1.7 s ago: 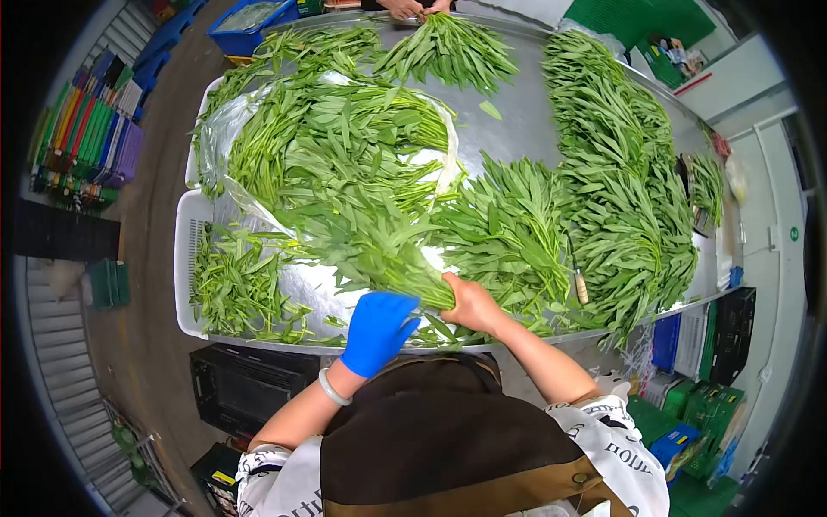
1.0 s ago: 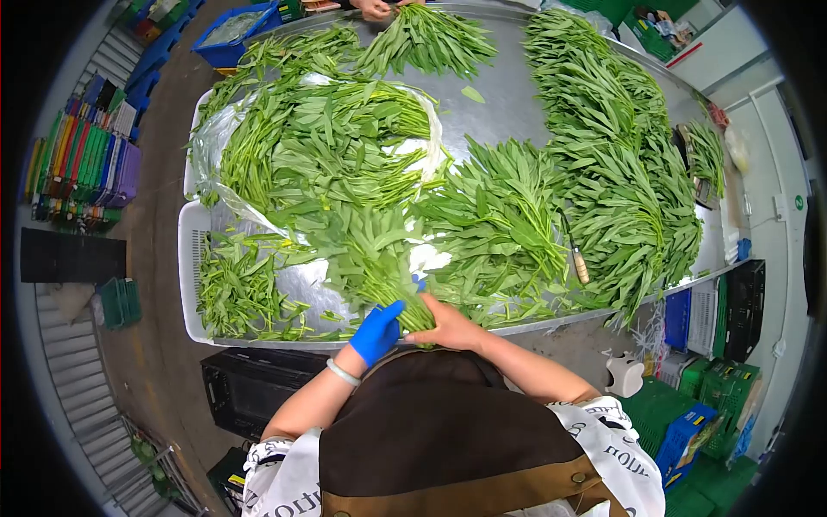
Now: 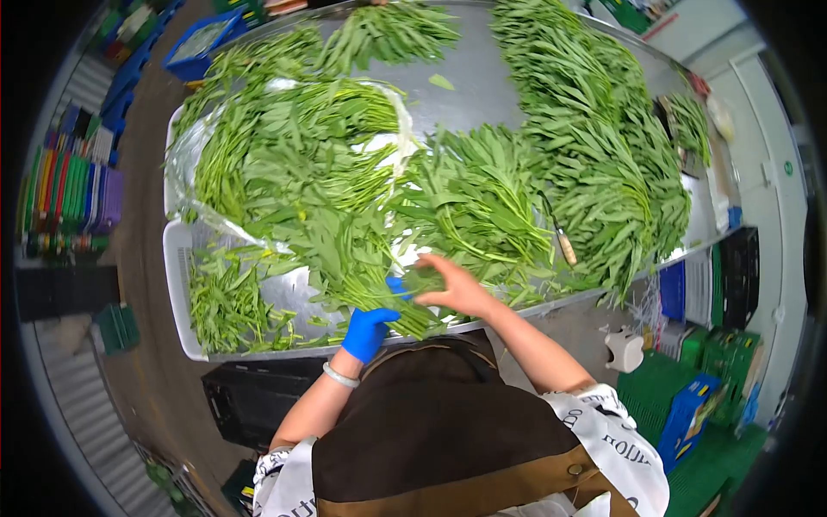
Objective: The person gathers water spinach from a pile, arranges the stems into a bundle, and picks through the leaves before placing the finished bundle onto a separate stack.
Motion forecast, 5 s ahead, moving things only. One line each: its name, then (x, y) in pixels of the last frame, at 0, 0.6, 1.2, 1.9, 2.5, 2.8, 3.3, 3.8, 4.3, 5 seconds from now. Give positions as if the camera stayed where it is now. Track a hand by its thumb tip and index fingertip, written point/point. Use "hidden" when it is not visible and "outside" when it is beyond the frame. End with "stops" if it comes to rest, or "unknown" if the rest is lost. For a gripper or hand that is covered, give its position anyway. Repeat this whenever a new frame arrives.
bunch of water spinach: (362, 269) (381, 249) (395, 236) (318, 250) (345, 295) (361, 310) (292, 281) (382, 296) (354, 314) (411, 293)
wooden-handled knife: (561, 235) (561, 235) (561, 235) (557, 230) (412, 262) (338, 268) (530, 232) (550, 236) stops
left hand: (393, 317)/(395, 286) (406, 310)/(395, 281) (404, 301)/(439, 264) (265, 240)/(266, 200) (316, 267)/(322, 243) (343, 282)/(346, 273) (266, 290)/(261, 268) (343, 301)/(350, 273) (306, 275)/(298, 243) (270, 259)/(277, 252)
right hand: (419, 302)/(422, 256) (407, 296)/(403, 280) (431, 319)/(420, 296) (561, 248)/(567, 237) (434, 274)/(416, 258) (363, 277)/(357, 266) (530, 250)/(529, 243) (460, 235)/(455, 180) (391, 361)/(378, 295) (451, 316)/(431, 262)

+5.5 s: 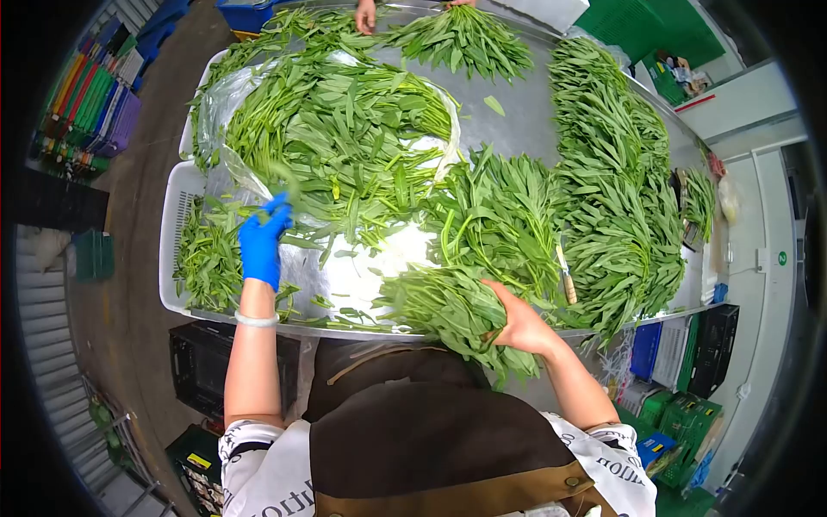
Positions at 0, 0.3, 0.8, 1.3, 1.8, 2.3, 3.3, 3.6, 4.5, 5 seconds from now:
bunch of water spinach: (452, 308) (440, 311) (438, 301) (443, 309) (469, 289) (473, 288) (482, 290) (471, 285) (452, 309) (503, 297)
left hand: (291, 211)/(291, 195) (365, 244)/(376, 230) (327, 244)/(335, 232) (295, 222)/(306, 220) (298, 195)/(292, 177) (390, 259)/(394, 252) (404, 281)/(410, 276) (326, 243)/(340, 234) (334, 244)/(338, 216) (438, 287)/(435, 280)
right hand: (487, 339)/(480, 280) (475, 340)/(464, 284) (480, 334)/(462, 280) (489, 345)/(467, 290) (504, 322)/(483, 327) (501, 309)/(464, 344) (504, 312)/(470, 300) (505, 321)/(476, 295) (479, 347)/(463, 308) (526, 330)/(505, 288)

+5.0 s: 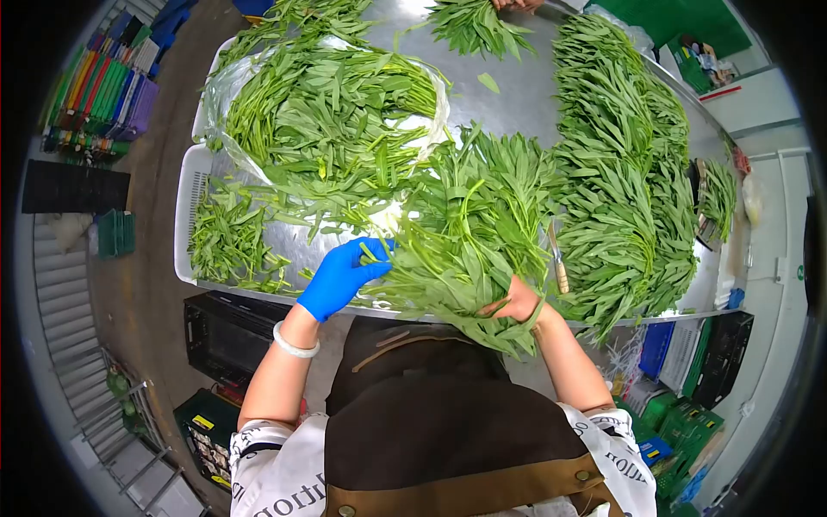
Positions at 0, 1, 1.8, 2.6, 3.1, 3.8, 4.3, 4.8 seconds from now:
bunch of water spinach: (459, 282) (428, 278) (437, 291) (343, 248) (329, 228) (343, 176) (341, 165) (349, 202)
left hand: (386, 268)/(384, 261) (375, 235)/(380, 235) (292, 181)/(314, 168) (330, 201)/(352, 186) (335, 212)/(342, 196) (319, 249)/(327, 230) (351, 243)/(363, 230) (348, 243)/(364, 236)
right hand: (486, 319)/(468, 272) (446, 325)/(444, 278) (455, 344)/(450, 304) (376, 281)/(386, 212) (360, 203)/(357, 206) (351, 222)/(350, 211) (338, 242)/(345, 229) (369, 245)/(368, 239)

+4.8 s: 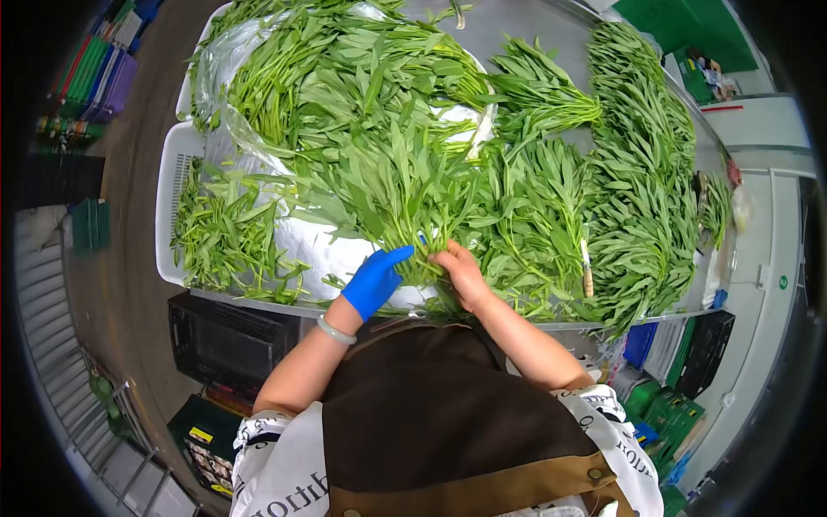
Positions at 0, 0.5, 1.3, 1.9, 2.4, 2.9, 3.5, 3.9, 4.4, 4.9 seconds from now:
bunch of water spinach: (403, 204) (408, 195) (431, 189) (354, 204) (167, 289) (161, 358) (233, 397) (227, 383) (276, 315) (333, 236)
left hand: (405, 254)/(419, 244) (398, 254)/(395, 244) (368, 267)/(372, 254) (334, 302)/(325, 286) (352, 320)/(330, 289) (296, 336)/(286, 324) (262, 416)/(268, 399) (278, 397)/(265, 369) (329, 348)/(320, 319) (339, 282)/(358, 276)
right hand: (428, 257)/(423, 247) (405, 267)/(401, 251) (415, 240)/(416, 229) (352, 275)/(357, 253) (205, 323)/(197, 306) (209, 379)/(201, 371) (305, 403)/(307, 403) (301, 401)/(294, 399) (324, 381)/(311, 366) (365, 279)/(366, 280)

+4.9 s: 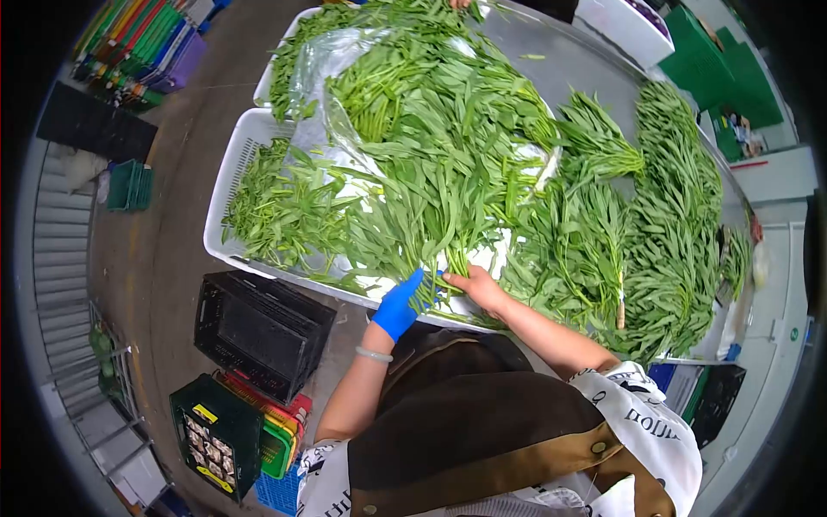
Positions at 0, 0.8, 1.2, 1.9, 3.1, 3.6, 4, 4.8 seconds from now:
bunch of water spinach: (420, 233) (514, 205) (463, 231) (507, 188) (581, 189) (489, 209) (490, 208) (542, 178)
left hand: (418, 274)/(434, 274) (418, 266)/(427, 265) (434, 268)/(441, 263) (513, 242)/(515, 236) (500, 230)/(502, 223) (491, 256)/(492, 252) (483, 256)/(483, 252) (471, 236)/(479, 234)
right hand: (444, 275)/(442, 278) (500, 238)/(494, 238) (465, 274)/(472, 264) (520, 228)/(523, 226) (555, 229)/(553, 222) (494, 266)/(497, 263) (495, 261)/(496, 254) (548, 216)/(546, 217)

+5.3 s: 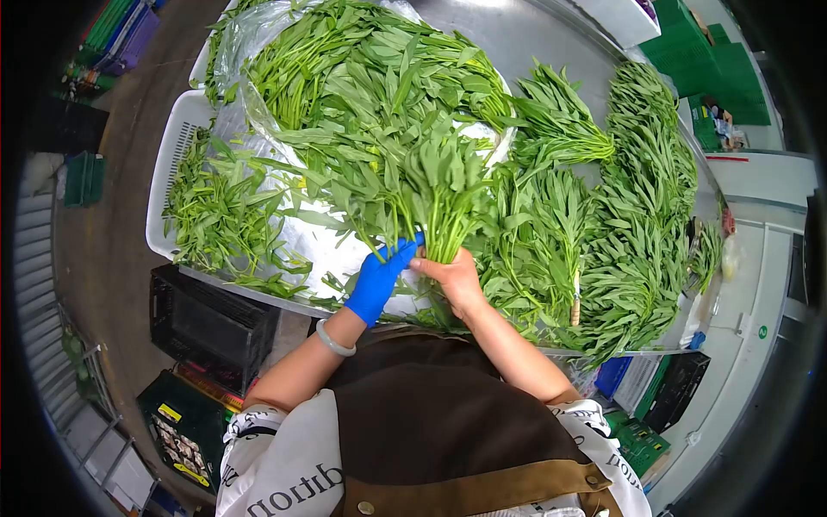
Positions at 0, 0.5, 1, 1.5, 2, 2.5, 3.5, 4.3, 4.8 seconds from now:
bunch of water spinach: (433, 194) (419, 204) (425, 205) (425, 202) (429, 203) (448, 210) (480, 221) (452, 220) (479, 211)
left hand: (407, 249)/(415, 239) (409, 240)/(420, 238) (391, 247)/(402, 236) (402, 247)/(406, 238) (397, 254)/(399, 252) (400, 269)/(400, 269) (449, 275)/(444, 270) (389, 271)/(389, 273) (371, 279)/(371, 298)
right hand: (414, 263)/(418, 251) (403, 277)/(406, 260) (409, 274)/(413, 257) (404, 273)/(409, 254) (409, 259)/(410, 243) (431, 252)/(438, 241) (438, 293)/(442, 282) (431, 273)/(435, 255) (450, 256)/(456, 241)

